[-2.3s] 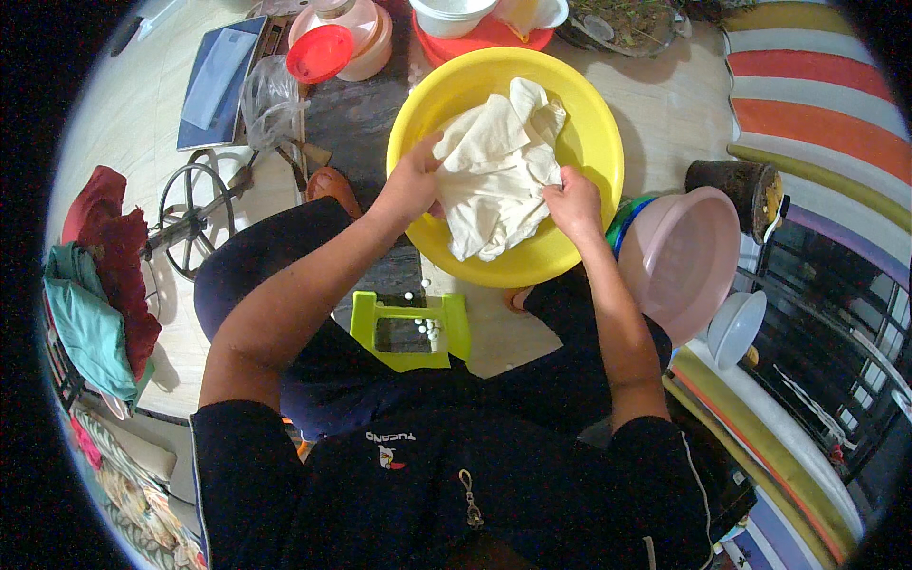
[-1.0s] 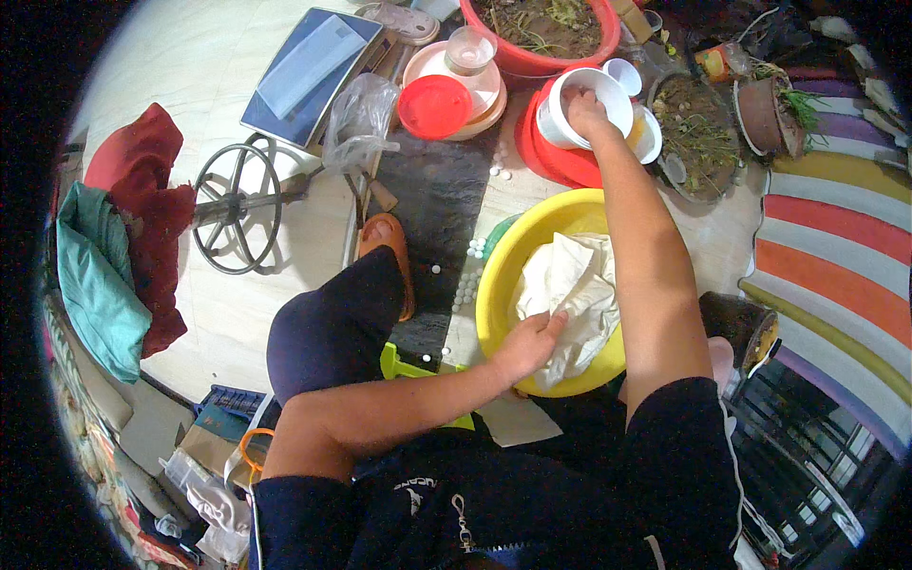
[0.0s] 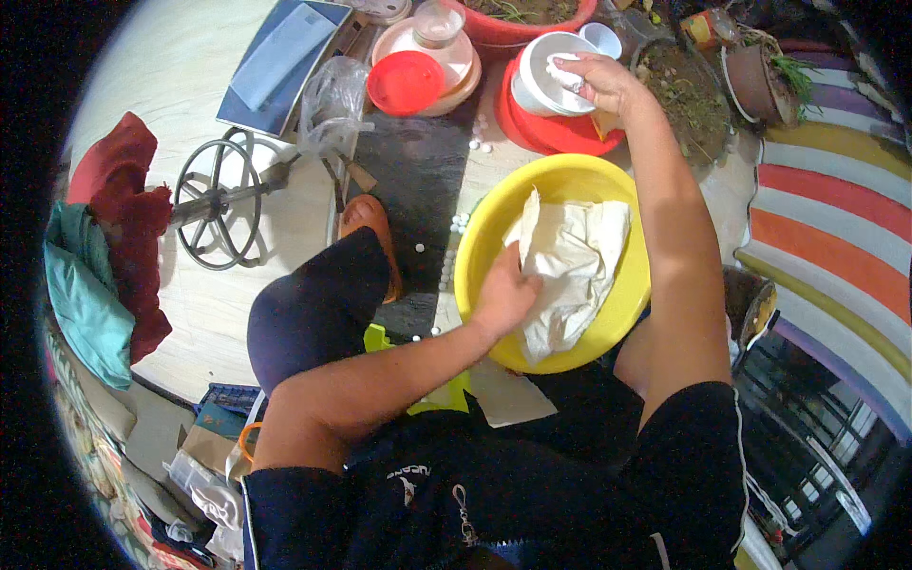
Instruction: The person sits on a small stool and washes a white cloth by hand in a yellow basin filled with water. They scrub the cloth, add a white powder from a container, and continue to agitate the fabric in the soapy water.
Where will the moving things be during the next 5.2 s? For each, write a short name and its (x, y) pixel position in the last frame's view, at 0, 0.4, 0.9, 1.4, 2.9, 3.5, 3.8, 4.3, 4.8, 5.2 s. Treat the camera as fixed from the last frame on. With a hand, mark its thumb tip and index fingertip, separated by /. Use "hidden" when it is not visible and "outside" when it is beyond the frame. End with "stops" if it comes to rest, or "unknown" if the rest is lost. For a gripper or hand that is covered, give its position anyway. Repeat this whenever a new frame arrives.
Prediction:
left hand: (534, 277)/(528, 249) (531, 224)/(541, 217) (559, 217)/(580, 227) (569, 230)/(589, 239) (545, 279)/(534, 262) (546, 287)/(537, 264) (543, 284)/(539, 256) (528, 259)/(531, 237) (556, 255)/(546, 246) (556, 234)/(562, 247)
right hand: (554, 62)/(552, 58) (603, 165)/(588, 156) (591, 278)/(594, 260) (594, 288)/(594, 271) (630, 267)/(628, 256) (638, 254)/(637, 241) (636, 252)/(636, 238) (610, 295)/(610, 282) (604, 235)/(622, 229) (614, 246)/(608, 236)

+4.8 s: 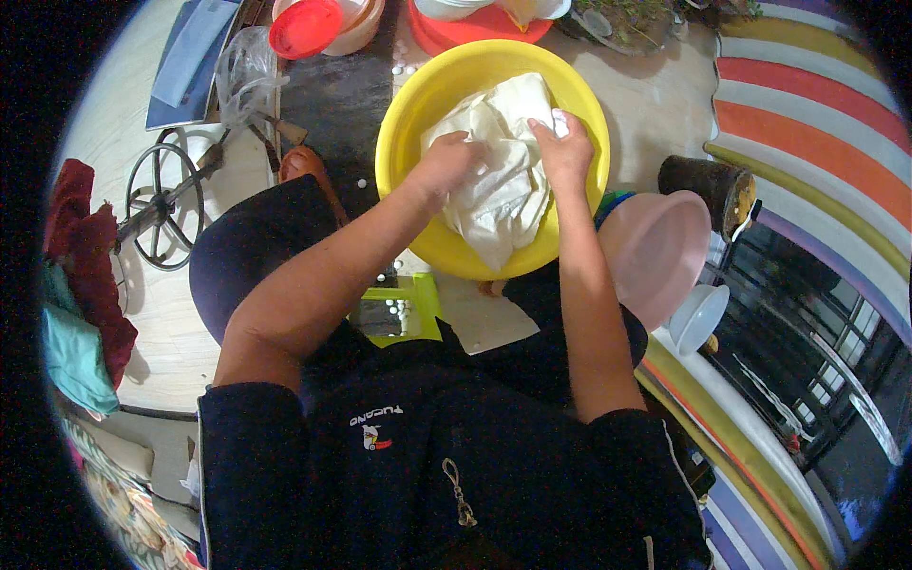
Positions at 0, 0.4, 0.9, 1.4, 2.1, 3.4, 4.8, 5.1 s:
left hand: (487, 148)/(480, 145) (482, 126)/(495, 141) (485, 118)/(506, 130) (485, 120)/(502, 134) (483, 121)/(502, 136) (476, 121)/(502, 130) (496, 148)/(505, 145) (494, 138)/(514, 144)
right hand: (542, 122)/(561, 114) (557, 134)/(550, 126) (538, 123)/(538, 120) (544, 116)/(544, 117) (577, 113)/(564, 109) (546, 156)/(533, 142) (600, 170)/(575, 147) (559, 169)/(530, 139)

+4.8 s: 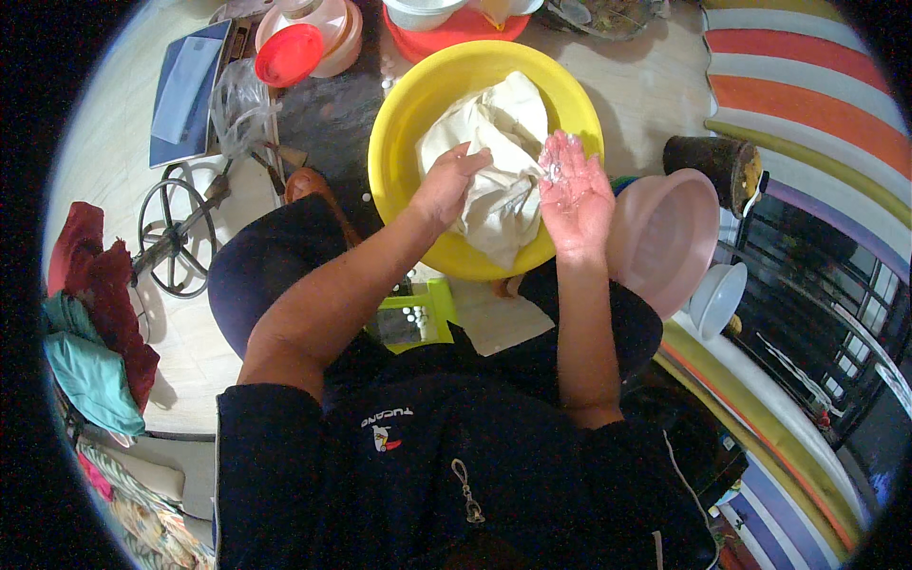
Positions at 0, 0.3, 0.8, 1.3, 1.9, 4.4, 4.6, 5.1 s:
white cloth: (496, 164) (486, 151) (502, 148) (486, 164) (492, 167) (464, 177) (460, 176) (479, 155)
left hand: (487, 148)/(497, 143) (484, 138)/(505, 141) (465, 122)/(513, 147) (484, 197)/(482, 192) (475, 161)/(471, 160) (462, 176)/(454, 155) (463, 134)/(460, 134) (463, 180)/(464, 168)
right hand: (593, 157)/(565, 137) (548, 161)/(517, 135) (484, 169)/(499, 141) (522, 157)/(506, 127) (512, 132)/(503, 120) (476, 139)/(479, 142) (474, 133)/(479, 140) (498, 175)/(526, 168)

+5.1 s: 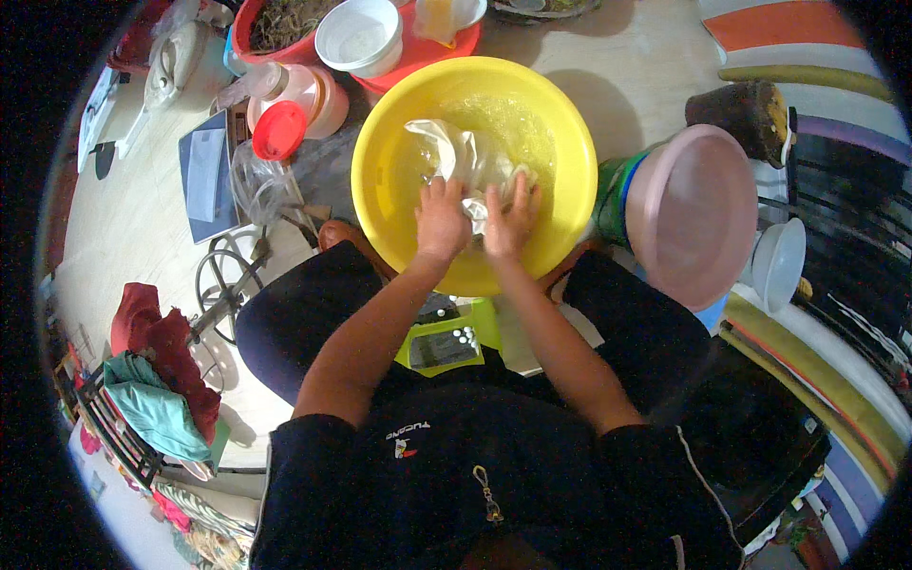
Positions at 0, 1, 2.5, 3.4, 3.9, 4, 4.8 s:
white cloth: (472, 174) (484, 179) (478, 178) (475, 205) (476, 215) (477, 206) (479, 220)
left hand: (462, 202)/(461, 190) (453, 198)/(439, 187) (468, 195)/(456, 176) (467, 213)/(458, 192) (465, 171)/(460, 169) (468, 160)/(459, 158) (480, 187)/(471, 158)
right hand: (493, 189)/(524, 175) (469, 226)/(484, 223) (471, 171)/(493, 153) (479, 198)/(498, 177) (490, 155)/(505, 158) (495, 142)/(509, 151) (486, 181)/(498, 164)

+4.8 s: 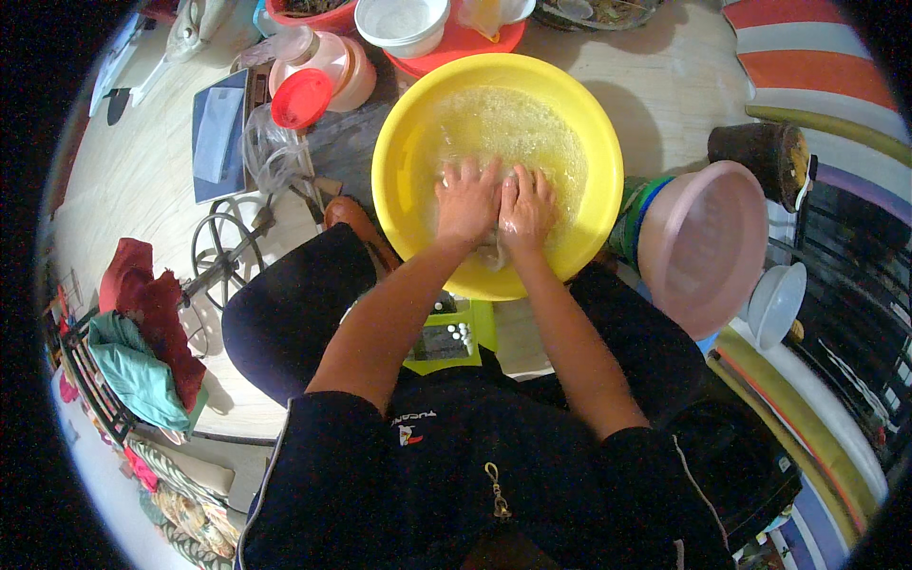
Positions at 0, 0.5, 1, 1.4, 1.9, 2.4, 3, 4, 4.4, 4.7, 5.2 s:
white cloth: (494, 221) (491, 204) (489, 200) (491, 220) (497, 188) (497, 184) (494, 173) (488, 197) (504, 178) (503, 180) (492, 224)
left hand: (500, 188)/(495, 157) (499, 143)/(486, 145) (498, 216)/(490, 177) (495, 185)/(495, 152) (491, 157)/(487, 175) (493, 210)/(492, 173) (458, 183)/(452, 160) (481, 153)/(468, 143) (491, 176)/(457, 154) (492, 198)/(485, 180) (497, 167)/(493, 159)
right hand: (507, 183)/(521, 167) (516, 143)/(527, 152) (511, 203)/(529, 184) (503, 177)/(512, 160) (517, 176)/(524, 193) (503, 177)/(530, 161) (505, 169)/(523, 159) (500, 147)/(510, 152) (484, 220)/(498, 218) (499, 193)/(510, 169) (509, 149)/(520, 154)

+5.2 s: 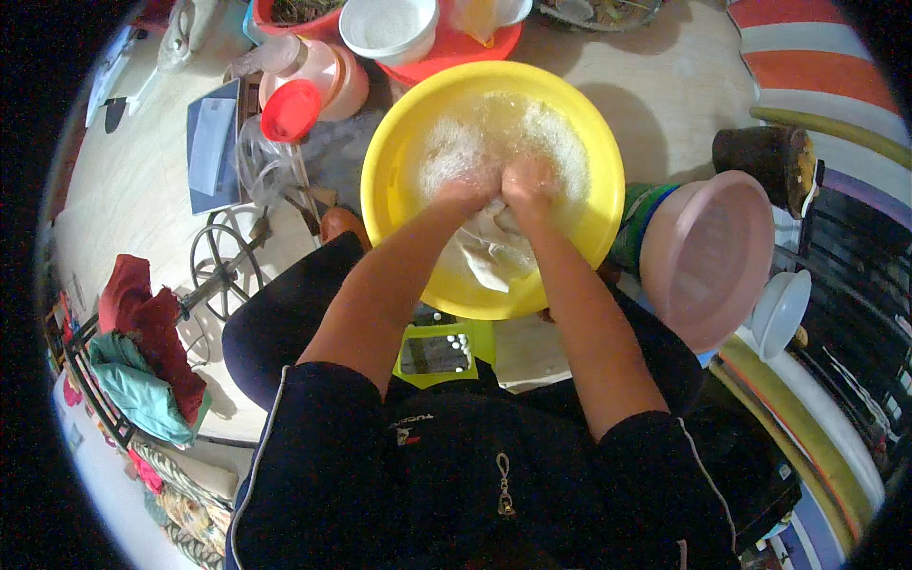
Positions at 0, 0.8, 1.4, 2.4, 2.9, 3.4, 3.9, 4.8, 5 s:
white cloth: (492, 235) (491, 180) (492, 207) (535, 216) (531, 210) (530, 205) (508, 201) (526, 201) (521, 198)
left hand: (496, 178)/(492, 168) (478, 191)/(458, 189) (459, 176)/(459, 170) (493, 247)/(502, 161) (463, 192)/(465, 186) (496, 187)/(477, 118) (456, 168)/(446, 155) (459, 220)/(464, 207) (457, 227)/(460, 218)
right hand: (510, 157)/(521, 162) (497, 175)/(532, 148) (518, 156)/(525, 140) (627, 188)/(618, 195) (708, 200)/(665, 159) (685, 171)/(646, 147) (532, 224)/(558, 158) (585, 170)/(572, 139) (583, 154)/(577, 131)

